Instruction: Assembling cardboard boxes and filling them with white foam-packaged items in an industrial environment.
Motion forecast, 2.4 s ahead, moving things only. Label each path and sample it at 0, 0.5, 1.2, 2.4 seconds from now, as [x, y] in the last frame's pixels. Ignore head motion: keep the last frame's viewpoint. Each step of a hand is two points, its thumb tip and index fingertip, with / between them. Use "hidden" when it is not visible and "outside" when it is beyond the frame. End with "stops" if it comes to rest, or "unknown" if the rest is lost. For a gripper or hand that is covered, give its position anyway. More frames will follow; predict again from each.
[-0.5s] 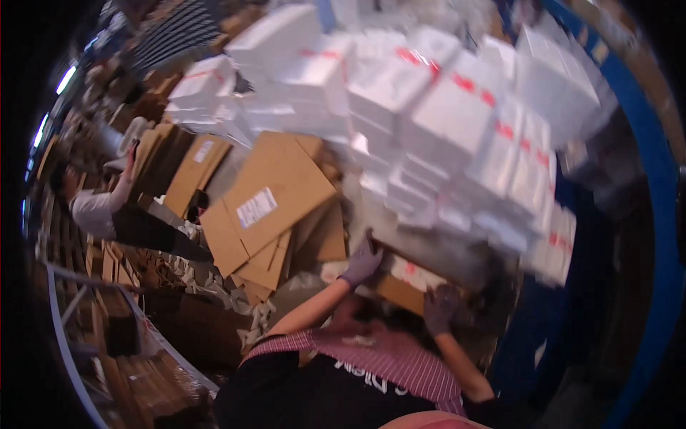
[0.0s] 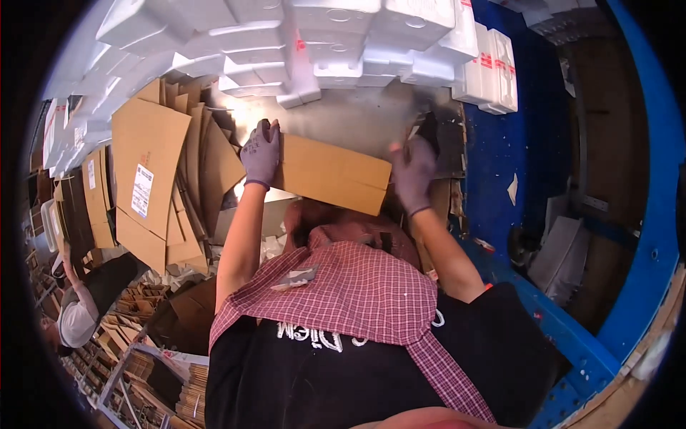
brown cardboard box: [330, 174] [351, 183] [346, 180] [315, 159]
black tape dispenser: [426, 131] [346, 188] [345, 199] [364, 231]
left hand: [276, 126]/[268, 128] [310, 150]/[296, 140] [308, 139]/[290, 122] [271, 145]/[273, 124]
right hand: [390, 149]/[405, 144] [366, 190]/[372, 191] [375, 204]/[388, 203] [370, 219]/[384, 220]

